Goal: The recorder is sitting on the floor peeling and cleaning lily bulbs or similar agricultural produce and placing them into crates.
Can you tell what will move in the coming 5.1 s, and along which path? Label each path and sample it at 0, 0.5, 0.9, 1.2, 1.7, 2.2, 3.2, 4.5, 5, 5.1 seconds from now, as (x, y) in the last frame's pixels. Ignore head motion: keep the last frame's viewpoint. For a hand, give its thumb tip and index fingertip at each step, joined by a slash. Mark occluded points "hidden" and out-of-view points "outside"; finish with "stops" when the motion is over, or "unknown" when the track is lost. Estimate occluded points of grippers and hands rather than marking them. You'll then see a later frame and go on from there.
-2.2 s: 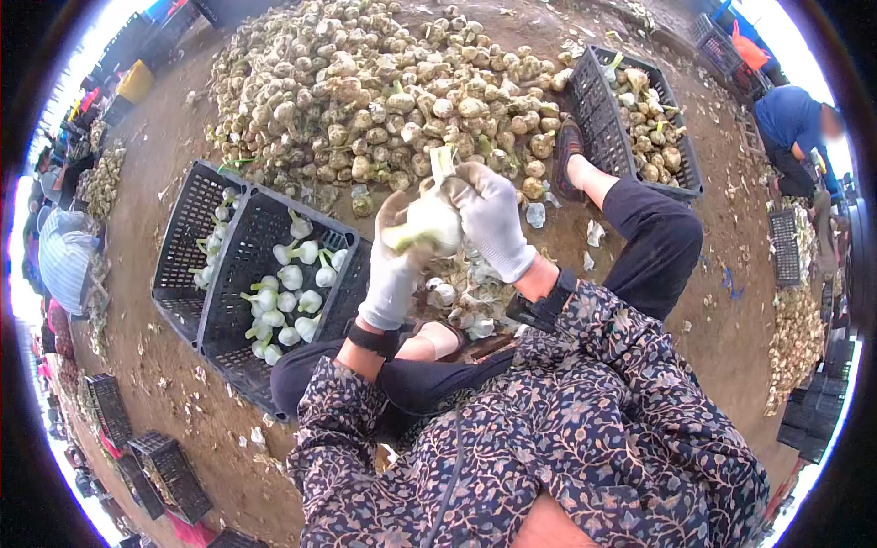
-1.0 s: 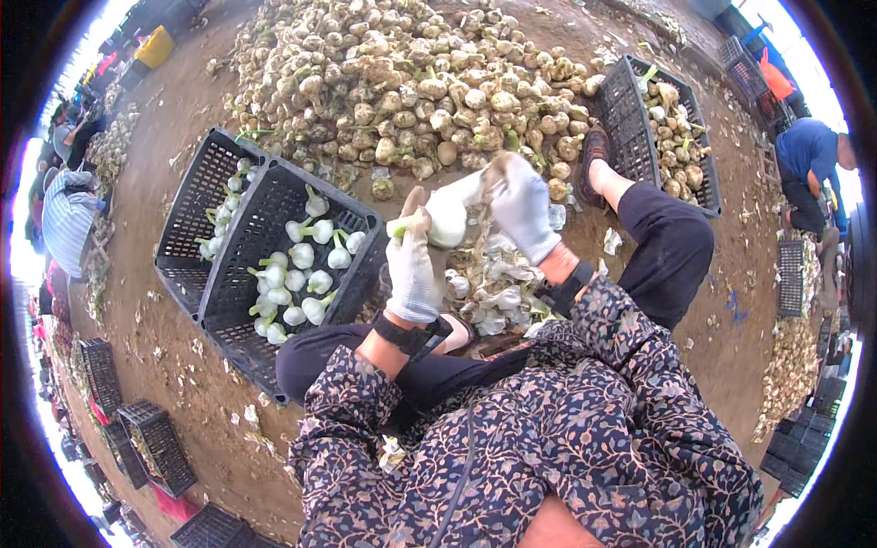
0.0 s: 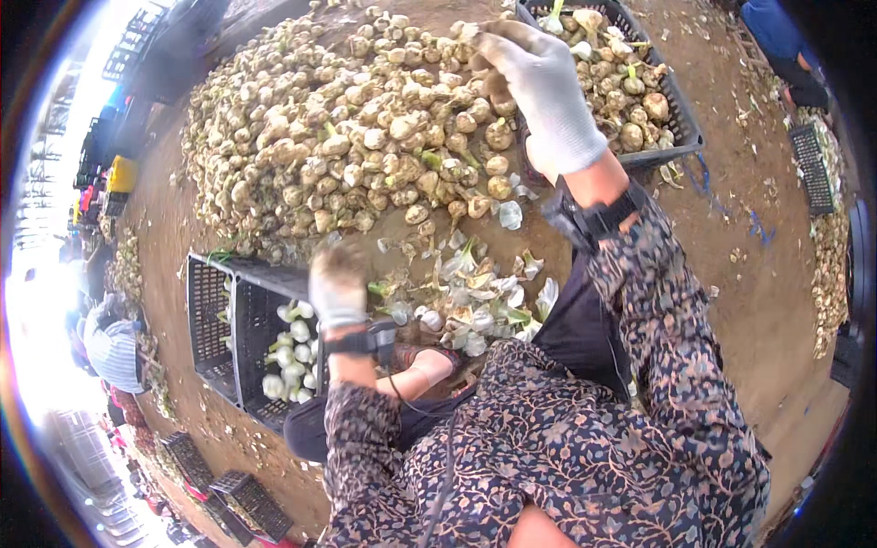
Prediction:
garlic bulb: hidden hidden (399, 253) (409, 289) (403, 323) (397, 325) (406, 348) (439, 354) (424, 310) (420, 297)
left hand: (323, 253)/(334, 245) (458, 187)/(461, 179) (387, 240)/(393, 237) (384, 284)/(404, 264) (405, 329)/(378, 293) (422, 327)/(361, 292) (371, 343)/(414, 314) (430, 378)/(454, 342) (393, 280)/(436, 277) (391, 276)/(430, 271)
right hand: (482, 35)/(471, 33) (543, 60)/(539, 41) (493, 109)/(478, 79) (431, 284)/(411, 273) (441, 303)/(417, 296) (412, 313)/(416, 306) (434, 275)/(435, 285) (415, 309)/(413, 293) (441, 323)/(407, 320) (425, 304)/(405, 298)

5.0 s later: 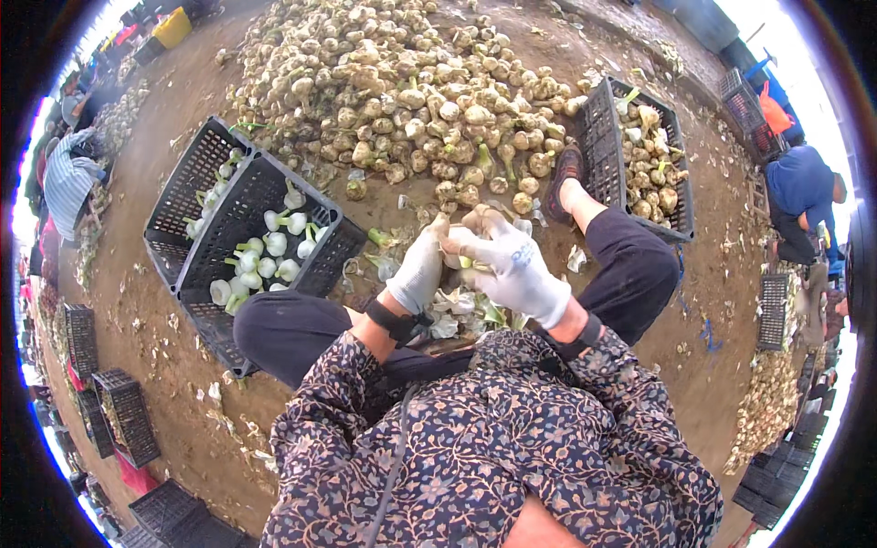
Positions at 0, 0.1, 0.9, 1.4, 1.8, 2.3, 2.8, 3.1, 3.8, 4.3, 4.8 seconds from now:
garlic bulb: (459, 248) (456, 237) (416, 263) hidden hidden hidden hidden hidden hidden hidden hidden
garlic bulb: hidden hidden (522, 231) (459, 223) (417, 226) (437, 260) (439, 259) (437, 251) (436, 240) (430, 258) (426, 277)
left hand: (435, 213)/(471, 231) (429, 213)/(465, 226) (418, 252)/(409, 251) (450, 247)/(439, 232) (422, 237)/(416, 214) (442, 272)/(433, 238) (447, 263)/(420, 216) (421, 237)/(433, 217) (405, 228)/(451, 233) (408, 229)/(439, 246) (410, 244)/(445, 271)
right hand: (477, 260)/(457, 240) (468, 240)/(458, 224) (511, 248)/(523, 239) (465, 217)/(458, 214) (454, 218)/(453, 193) (468, 248)/(447, 237) (451, 246)/(442, 240) (462, 235)/(449, 234) (467, 220)/(456, 220) (452, 247)/(448, 247) (469, 194)/(473, 198)

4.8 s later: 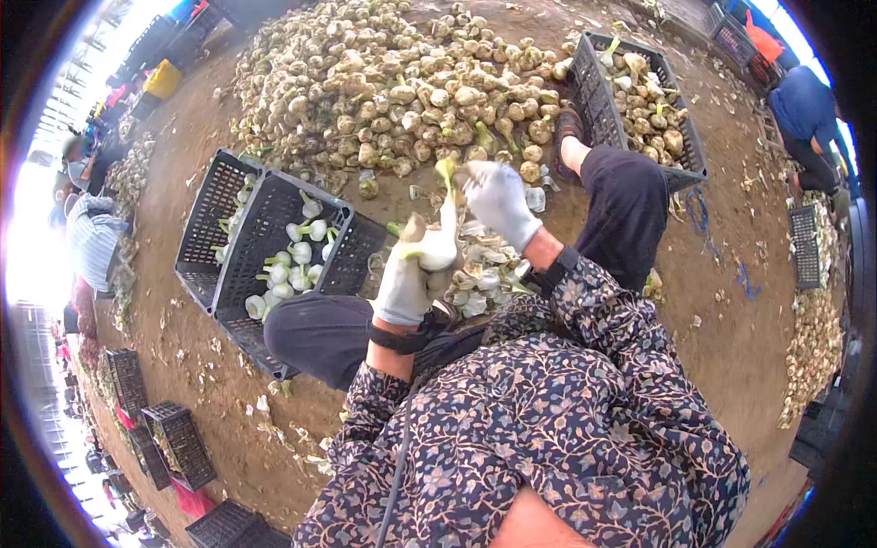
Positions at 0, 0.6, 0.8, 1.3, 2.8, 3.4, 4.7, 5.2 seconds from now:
garlic bulb: (436, 251) (430, 261) (435, 262) (435, 235) (418, 201) (214, 178) hidden hidden
left hand: (411, 220)/(450, 240) (405, 228)/(438, 246) (415, 226)/(446, 252) (433, 214)/(460, 208) (406, 216)/(419, 221) (439, 247)/(442, 240) (422, 205)/(402, 180) (419, 221)/(408, 178)
right hand: (464, 167)/(469, 171) (444, 248)/(449, 240) (452, 249)/(461, 241) (454, 224)/(439, 203) (430, 191)/(424, 190) (339, 131)/(343, 120) (443, 193)/(437, 178) (426, 197)/(420, 203)

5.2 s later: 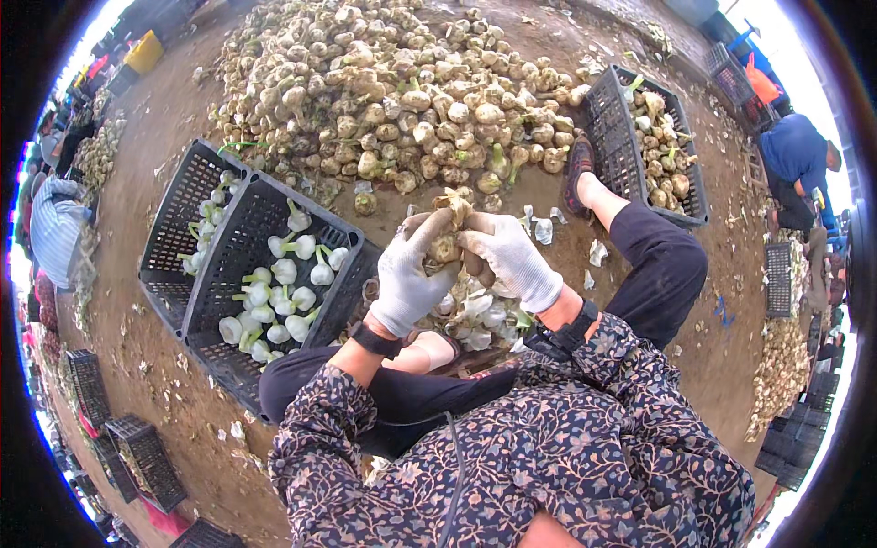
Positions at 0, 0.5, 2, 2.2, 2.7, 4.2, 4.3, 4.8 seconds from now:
garlic bulb: (444, 245) (458, 254) (434, 225) (435, 225) (421, 256) (450, 273) (448, 264) hidden
left hand: (450, 262)/(444, 211) (465, 278)/(460, 228) (451, 241)/(430, 204) (447, 242)/(420, 202) (393, 224)/(434, 239) (461, 286)/(414, 210) (457, 274)/(403, 211) (281, 246)/(256, 247)
right hand: (463, 236)/(454, 242) (492, 246)/(474, 244) (472, 243)/(457, 238) (458, 222)/(444, 233) (431, 280)/(439, 276) (453, 243)/(450, 242) (459, 199)/(450, 219) (521, 117)/(510, 108)

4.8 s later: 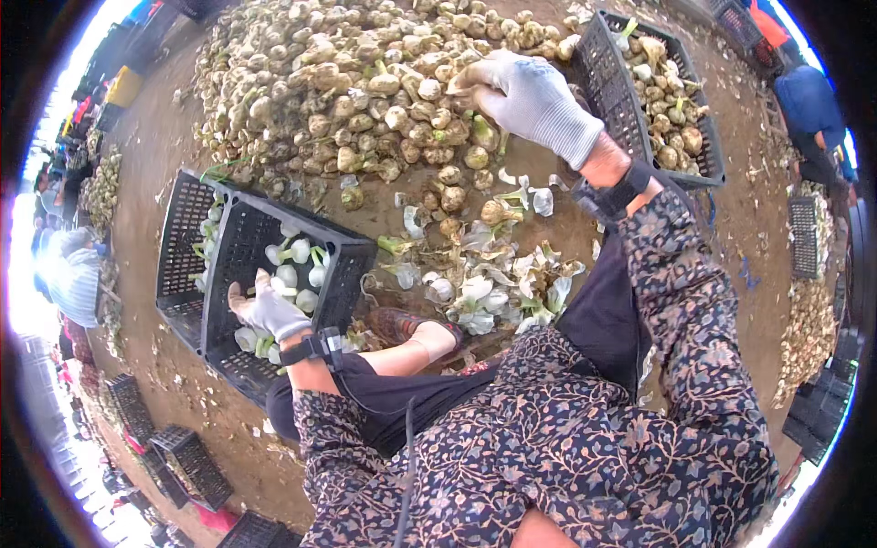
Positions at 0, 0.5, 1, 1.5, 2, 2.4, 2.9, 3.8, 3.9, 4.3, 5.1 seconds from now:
garlic bulb: (493, 212) (490, 214) (430, 229) (425, 282) (440, 282) (427, 250) (430, 284) (466, 303) (469, 311) (463, 274) (503, 175)
left hand: (267, 265)/(245, 269) (488, 232)/(492, 209) (453, 238)/(413, 203) (448, 289)/(406, 246) (467, 283)/(409, 235) (368, 241)/(408, 217) (377, 260)/(425, 228) (418, 278)/(442, 241) (441, 293)/(451, 250) (426, 255)/(453, 238) (474, 322)/(483, 301)
right hand: (476, 95)/(463, 86) (540, 63)/(528, 55) (476, 211)/(452, 200) (467, 240)/(441, 224) (449, 243)/(441, 233) (456, 232)/(447, 226) (495, 197)/(491, 182) (471, 244)/(477, 238) (460, 238)/(464, 229) (494, 270)/(459, 244) (535, 150)/(526, 150)

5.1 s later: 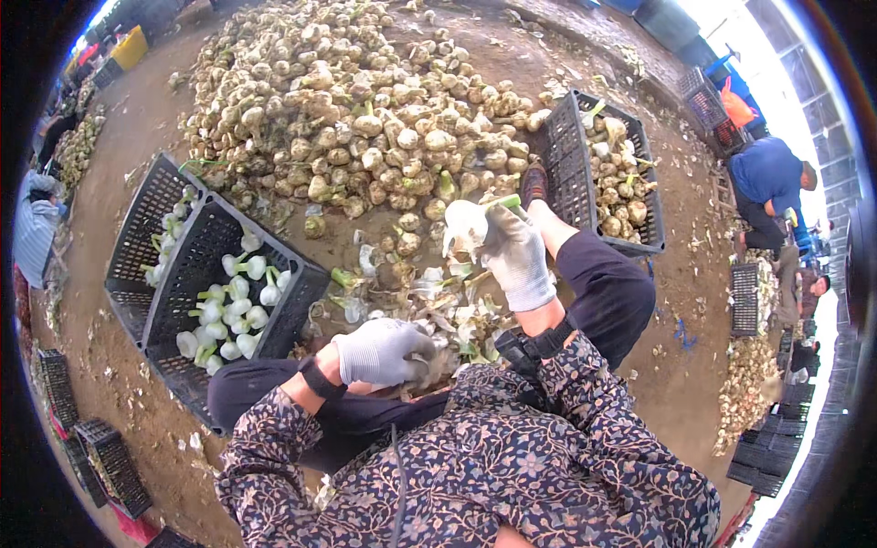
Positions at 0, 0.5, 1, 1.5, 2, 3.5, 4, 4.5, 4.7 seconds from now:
garlic bulb: (466, 223) (398, 241) (228, 274) hidden hidden hidden hidden hidden hidden
garlic bulb: hidden hidden hidden (393, 248) (366, 278) (390, 284) (385, 289) (417, 301) (414, 304)
left hand: (423, 352)/(432, 334) (396, 279)/(401, 273) (409, 372)/(429, 358) (396, 299)/(381, 258) (386, 294)/(360, 239) (354, 271)/(402, 266) (349, 279)/(382, 267) (386, 281)/(421, 280) (385, 284)/(409, 280)
right hand: (496, 206)/(489, 205) (427, 214)/(420, 220) (371, 167)/(371, 164) (394, 240)/(392, 246) (411, 270)/(394, 251) (415, 303)/(397, 294) (434, 267)/(429, 255) (429, 299)/(420, 293) (445, 303)/(437, 302)

